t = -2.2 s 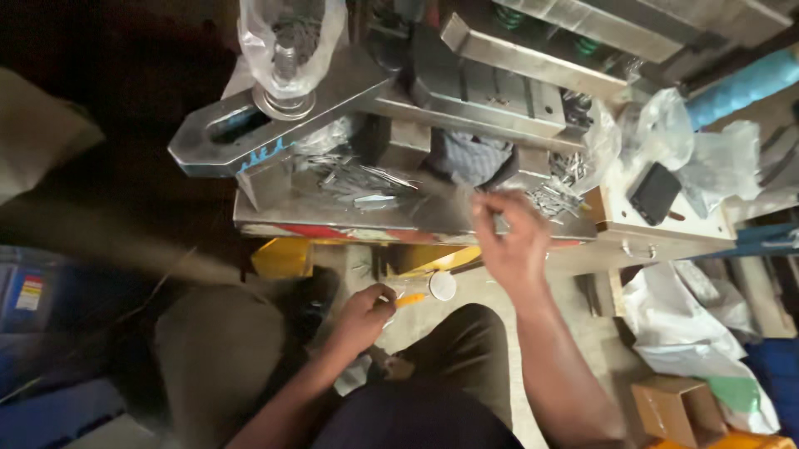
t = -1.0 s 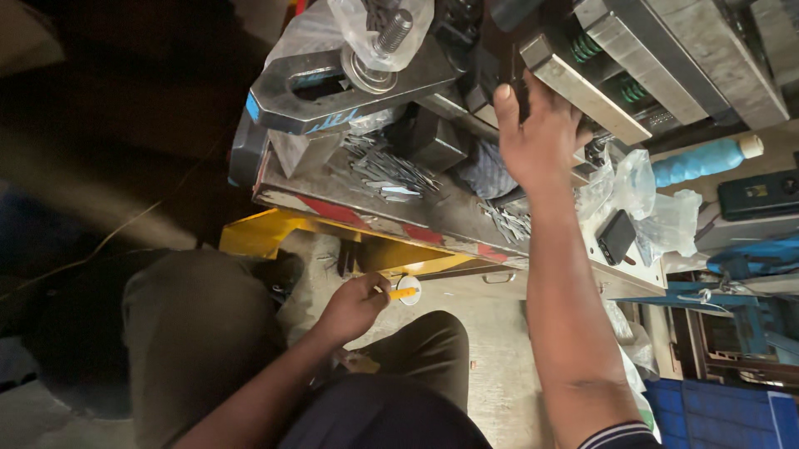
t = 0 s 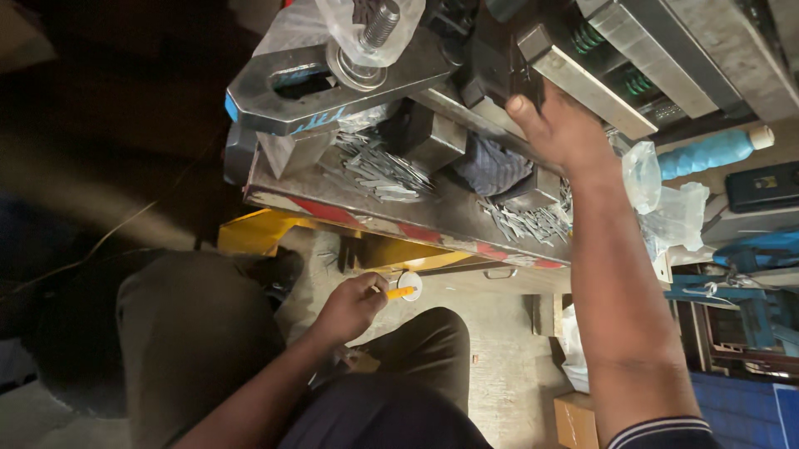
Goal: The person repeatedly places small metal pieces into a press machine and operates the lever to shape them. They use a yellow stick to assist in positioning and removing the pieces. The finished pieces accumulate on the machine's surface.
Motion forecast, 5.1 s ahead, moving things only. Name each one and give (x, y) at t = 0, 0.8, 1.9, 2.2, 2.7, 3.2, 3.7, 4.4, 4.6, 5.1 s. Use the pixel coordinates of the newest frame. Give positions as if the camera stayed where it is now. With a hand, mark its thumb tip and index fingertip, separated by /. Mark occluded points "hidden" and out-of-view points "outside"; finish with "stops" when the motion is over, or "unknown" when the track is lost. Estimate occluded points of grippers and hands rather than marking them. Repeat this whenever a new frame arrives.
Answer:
yellow stick: (399, 293) (398, 295) (394, 291) (440, 249) (524, 103) (506, 93) (499, 87) (464, 175) (379, 233) (344, 274)
small flat metal strip: hidden hidden hidden hidden hidden hidden hidden hidden (501, 206) (530, 191)
left hand: (386, 297)/(386, 294) (382, 301)/(383, 297) (379, 295)/(380, 289) (400, 264)/(404, 262) (505, 101)/(509, 102) (485, 97)/(489, 90) (481, 83)/(484, 78) (426, 191)/(430, 186) (336, 250)/(341, 245) (311, 283)/(313, 279)
right hand: (513, 101)/(546, 58) (498, 122)/(546, 75) (488, 162)/(525, 128) (480, 231)/(484, 221) (475, 232)/(478, 223) (478, 237)/(485, 230) (475, 236)/(480, 228) (473, 233)/(485, 226) (504, 226)/(509, 210) (518, 168)/(571, 106)

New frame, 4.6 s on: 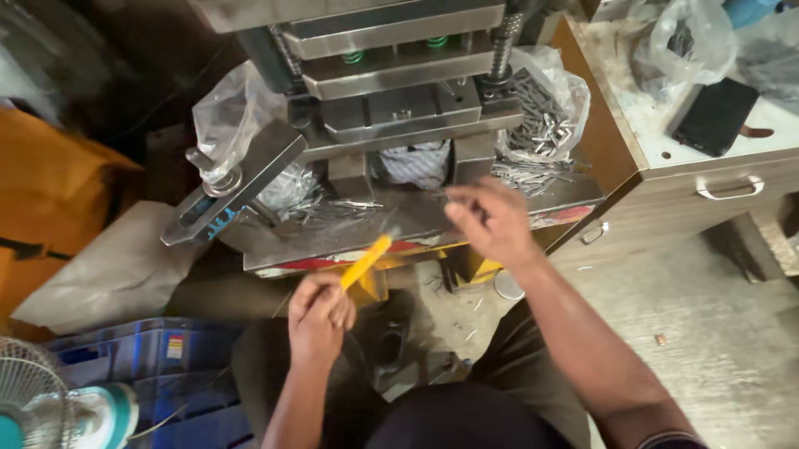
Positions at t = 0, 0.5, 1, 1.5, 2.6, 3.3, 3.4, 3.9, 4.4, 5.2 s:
yellow stick: (366, 261) (382, 300) (387, 299) (379, 302) (389, 302) (396, 300) (395, 300) (397, 302) stops
small flat metal strip: (437, 193) (457, 166) (478, 137) (499, 107) hidden hidden hidden hidden hidden hidden
left hand: (334, 288)/(335, 283) (357, 317)/(359, 313) (361, 318)/(363, 314) (355, 321)/(356, 315) (365, 319)/(366, 313) (372, 320)/(374, 316) (372, 320)/(374, 316) (377, 321)/(380, 317) (385, 321)/(387, 316) (381, 325)/(382, 321)
right hand: (447, 209)/(451, 192) (430, 155)/(437, 78) (468, 125)/(465, 92) (518, 124)/(551, 92) (486, 151)/(487, 134) (463, 113)/(459, 107) (462, 109)/(460, 101) (432, 141)/(461, 80) (428, 107)/(447, 62) (433, 102)/(460, 66)

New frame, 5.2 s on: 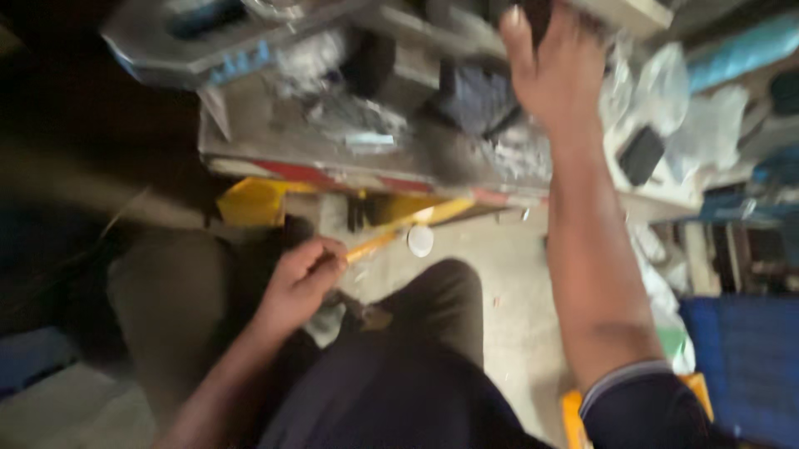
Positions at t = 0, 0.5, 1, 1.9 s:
right hand: (511, 32)/(552, 6) (535, 105)/(557, 84) (472, 173)/(493, 158) (437, 191)/(465, 158)

